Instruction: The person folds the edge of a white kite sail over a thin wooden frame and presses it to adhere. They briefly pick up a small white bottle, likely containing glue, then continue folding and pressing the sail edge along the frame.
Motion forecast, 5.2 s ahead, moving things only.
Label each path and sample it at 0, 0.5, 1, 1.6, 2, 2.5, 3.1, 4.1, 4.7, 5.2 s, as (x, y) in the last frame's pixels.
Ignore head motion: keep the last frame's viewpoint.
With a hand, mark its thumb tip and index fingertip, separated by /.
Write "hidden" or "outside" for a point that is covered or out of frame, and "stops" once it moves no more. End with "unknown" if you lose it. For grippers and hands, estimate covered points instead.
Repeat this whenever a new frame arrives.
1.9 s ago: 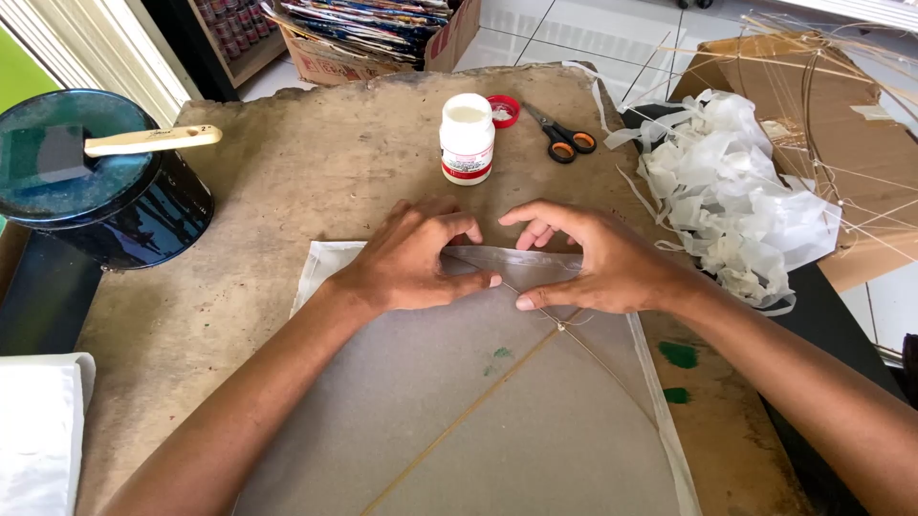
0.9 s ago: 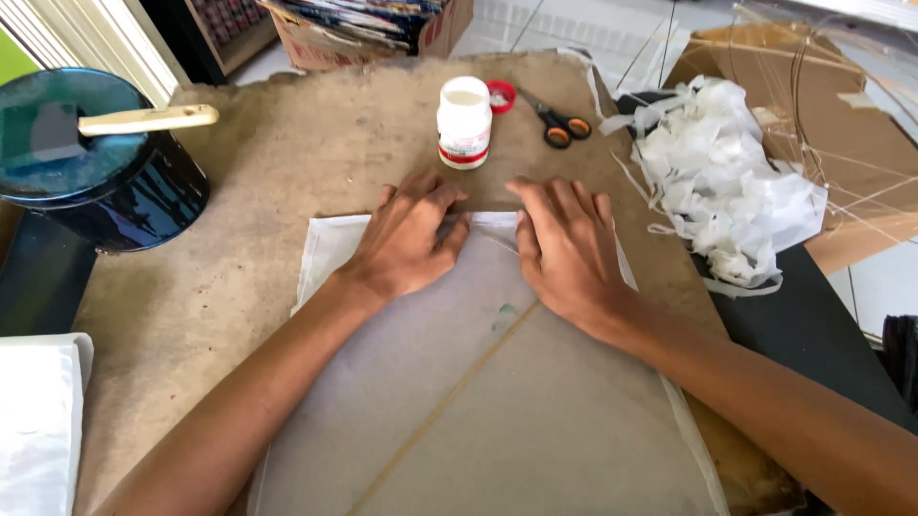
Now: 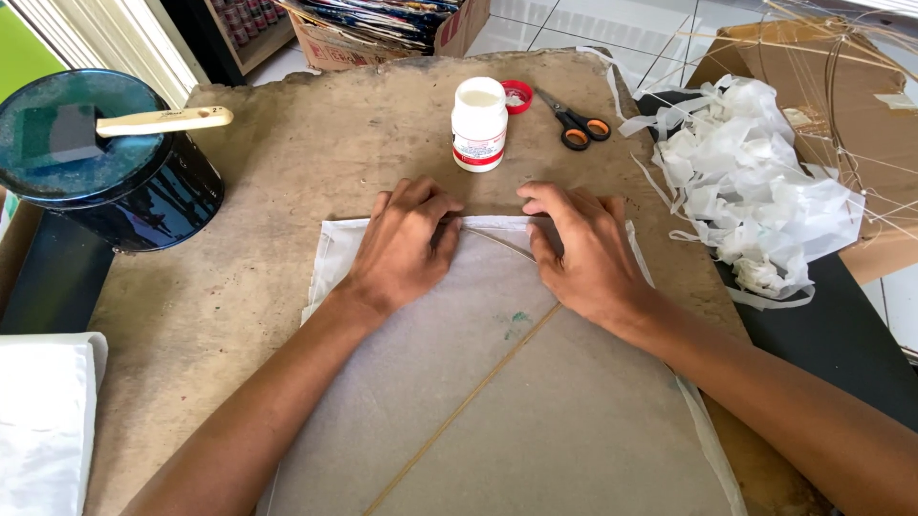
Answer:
left hand: (453, 226)/(458, 213) (454, 225)/(455, 225) (454, 231)/(456, 228) (455, 227)/(456, 224) (456, 229)/(457, 225) (457, 231)/(459, 227) (459, 231)/(465, 228) (461, 229)/(469, 230) (455, 226)/(467, 219) (440, 230)/(454, 234)
right hand: (533, 230)/(522, 205) (531, 230)/(517, 200) (525, 222)/(511, 185) (509, 226)/(499, 203) (512, 227)/(502, 210) (512, 229)/(503, 213) (514, 228)/(502, 214) (507, 231)/(491, 207) (500, 237)/(489, 213) (501, 238)/(488, 211)

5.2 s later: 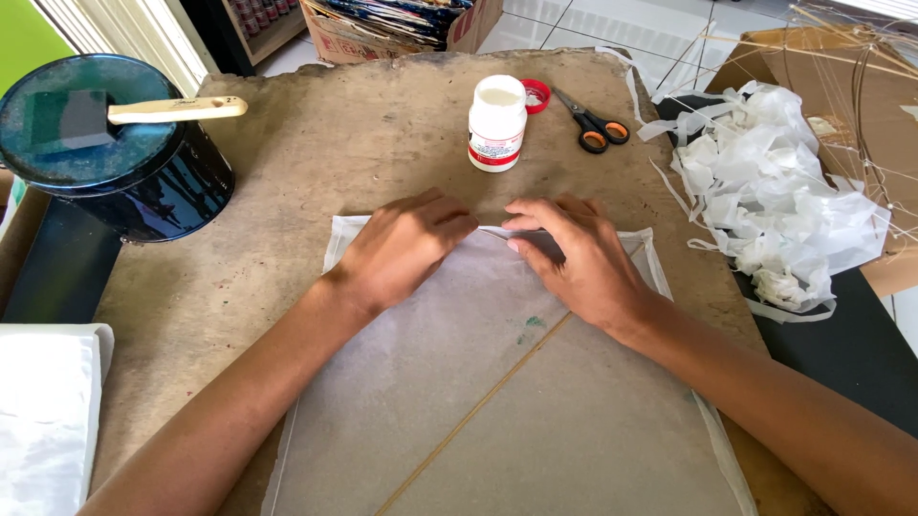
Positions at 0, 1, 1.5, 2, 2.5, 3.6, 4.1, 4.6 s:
left hand: (454, 231)/(467, 235) (454, 237)/(468, 244) (454, 242)/(471, 247) (454, 248)/(472, 248) (432, 235)/(474, 199) (436, 243)/(464, 234) (446, 255)/(475, 230) (529, 247)/(532, 209)
right hand: (516, 241)/(504, 213) (516, 240)/(505, 211) (513, 242)/(495, 209) (515, 243)/(493, 201) (517, 243)/(499, 198) (518, 244)/(501, 194) (517, 241)/(501, 192) (570, 224)/(544, 168)

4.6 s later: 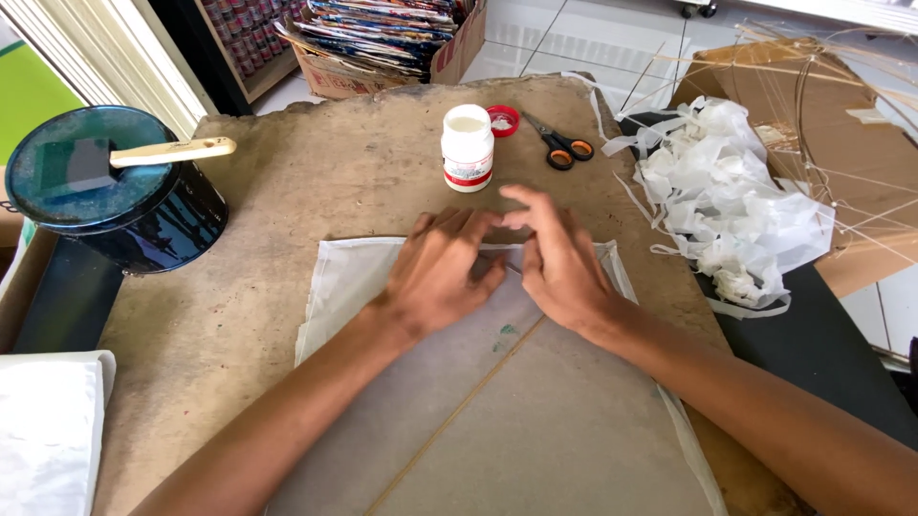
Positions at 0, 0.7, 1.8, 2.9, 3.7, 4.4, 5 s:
left hand: (499, 260)/(500, 224) (517, 265)/(540, 228) (535, 259)/(546, 241) (531, 255)/(536, 254) (532, 257)/(535, 256) (525, 262)/(536, 264) (527, 272)/(537, 268)
right hand: (535, 237)/(505, 187) (590, 262)/(600, 198) (619, 253)/(603, 201) (615, 252)/(604, 201) (622, 262)/(604, 208) (633, 265)/(599, 210) (617, 277)/(571, 225)

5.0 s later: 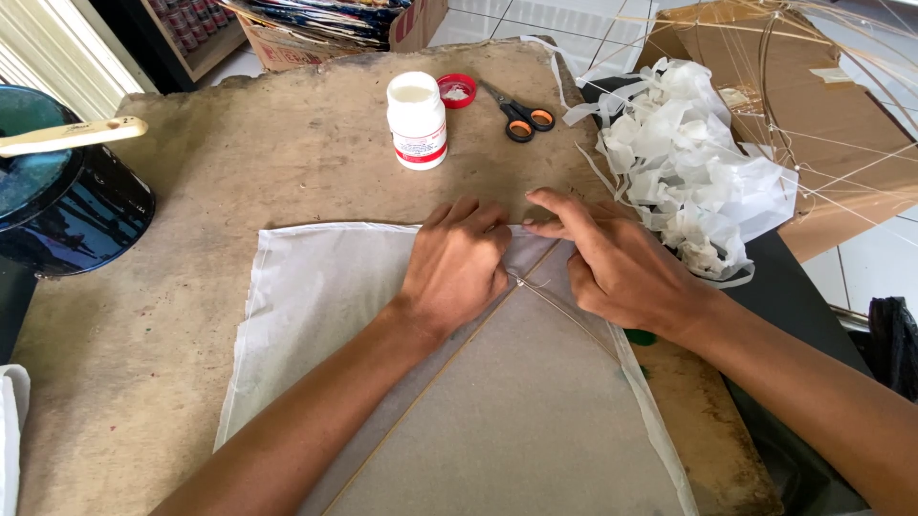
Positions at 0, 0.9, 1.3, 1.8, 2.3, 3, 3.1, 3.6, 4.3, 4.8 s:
left hand: (489, 254)/(499, 250) (496, 253)/(517, 252) (492, 251)/(514, 254) (494, 252)/(514, 254) (490, 254)/(507, 248) (448, 267)/(488, 236) (451, 270)/(492, 232) (449, 288)/(475, 240) (431, 281)/(456, 225) (484, 247)/(483, 226)
right hand: (580, 256)/(530, 202) (602, 246)/(553, 181) (608, 241)/(565, 173) (617, 245)/(574, 170) (587, 254)/(530, 194) (580, 255)/(522, 198) (577, 257)/(521, 200) (534, 277)/(499, 221) (530, 298)/(483, 237) (546, 254)/(524, 209)

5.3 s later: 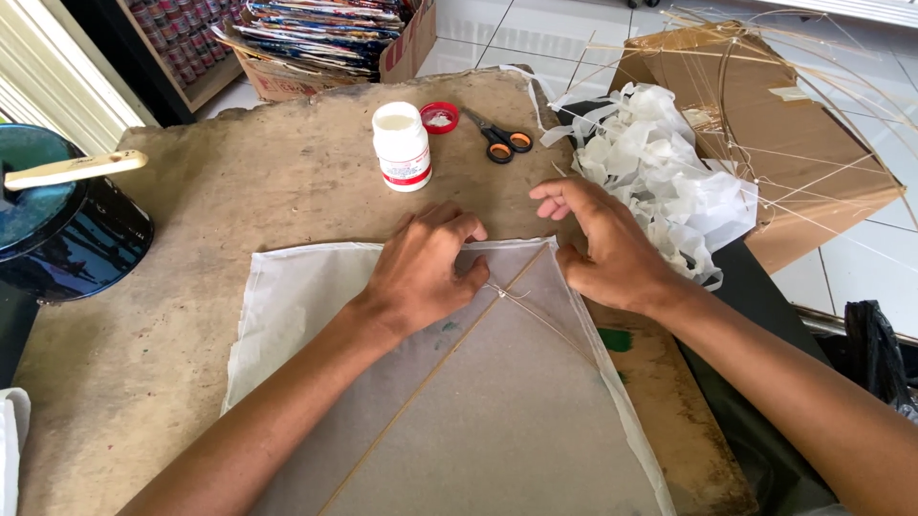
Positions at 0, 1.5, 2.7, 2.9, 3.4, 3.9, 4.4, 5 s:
white kite with thin wooden frame: (433, 390) (410, 360) (410, 360) (410, 360) (410, 360) (436, 388) stops
left hand: (481, 261)/(480, 241) (414, 199)/(384, 170) (391, 176)/(348, 136) (394, 172)/(351, 135) (480, 210)/(481, 192) (529, 245)/(538, 228) (529, 254)/(537, 237) (517, 253)/(534, 240)
right hand: (564, 251)/(533, 198) (448, 171)/(442, 123) (384, 164)/(390, 141) (382, 157)/(386, 120) (517, 223)/(511, 181) (585, 256)/(566, 241) (583, 257)/(557, 244) (584, 250)/(547, 238)

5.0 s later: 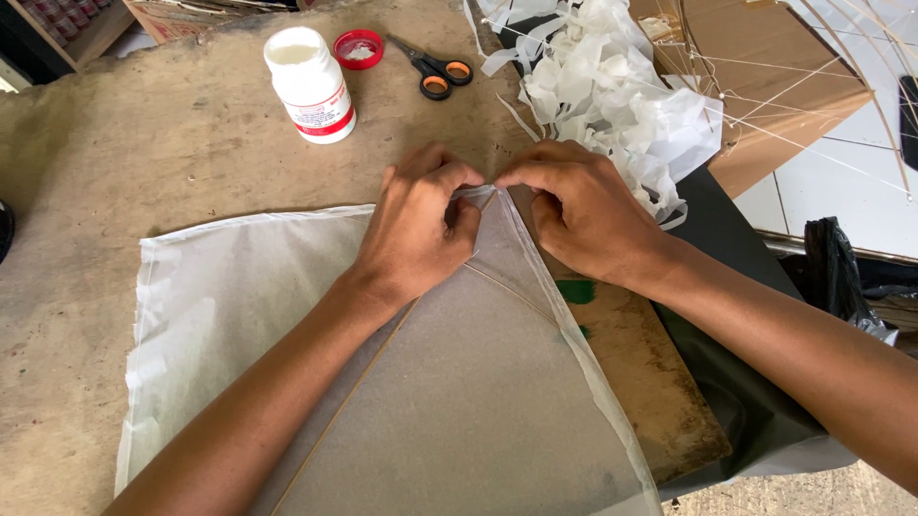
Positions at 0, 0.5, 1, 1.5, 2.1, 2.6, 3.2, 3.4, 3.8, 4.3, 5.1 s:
left hand: (465, 204)/(483, 187) (460, 202)/(482, 193) (454, 202)/(480, 194) (453, 203)/(479, 194) (452, 207)/(484, 203) (454, 206)/(489, 204) (456, 213)/(493, 204) (455, 215)/(492, 203) (456, 213)/(497, 201) (453, 213)/(487, 213) (417, 187)/(450, 170)
right hand: (540, 193)/(497, 183) (543, 197)/(494, 188) (545, 189)/(503, 183) (540, 200)/(494, 190) (545, 205)/(494, 165) (546, 208)/(490, 153) (549, 212)/(496, 150) (551, 215)/(494, 143) (548, 210)/(495, 147) (548, 218)/(487, 148) (545, 211)/(477, 190)

